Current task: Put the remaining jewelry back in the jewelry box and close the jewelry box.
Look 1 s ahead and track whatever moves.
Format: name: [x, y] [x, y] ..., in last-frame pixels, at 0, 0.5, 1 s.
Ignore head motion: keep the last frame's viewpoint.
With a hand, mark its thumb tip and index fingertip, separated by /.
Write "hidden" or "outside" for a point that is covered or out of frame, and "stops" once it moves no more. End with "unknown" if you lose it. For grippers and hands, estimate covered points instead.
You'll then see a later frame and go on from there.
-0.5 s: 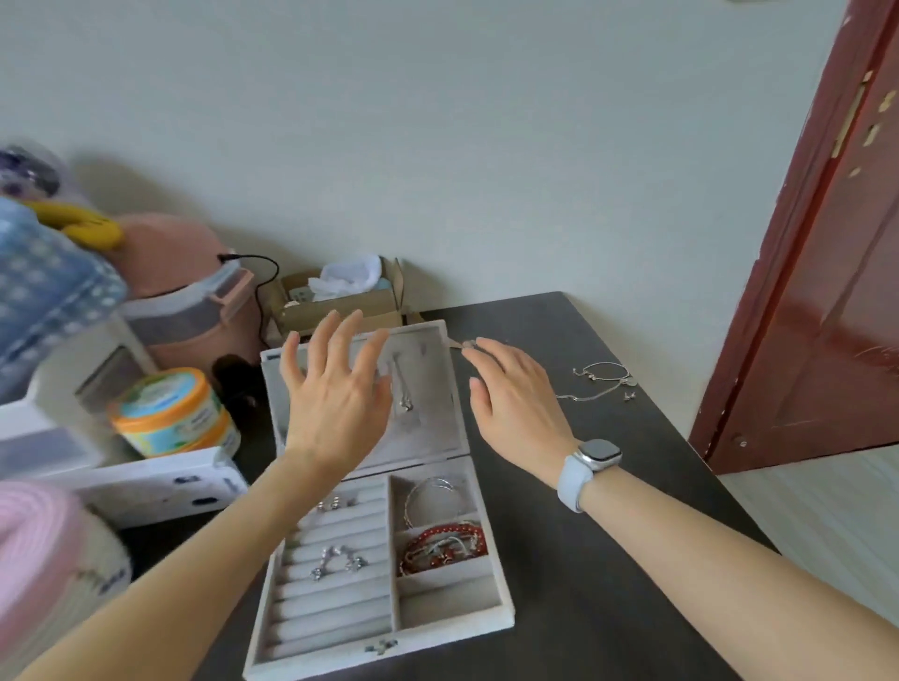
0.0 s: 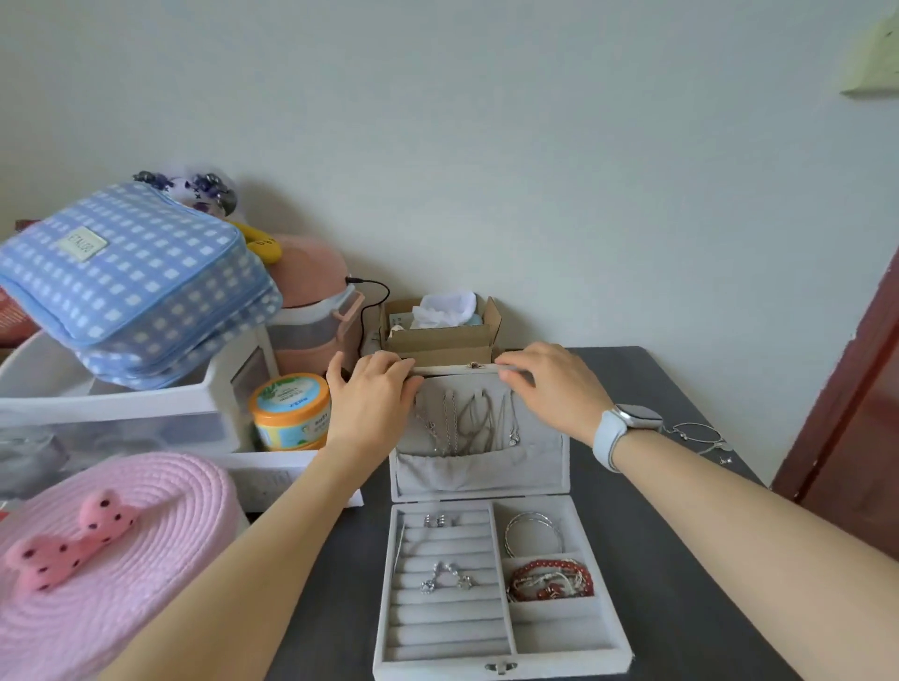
light gray jewelry box: [489, 522] [494, 603] [497, 590]
left hand: [413, 367]/[408, 357] [411, 576]/[411, 550] [413, 675]/[417, 640]
right hand: [504, 364]/[494, 373] [552, 574]/[541, 549] [544, 657]/[525, 641]

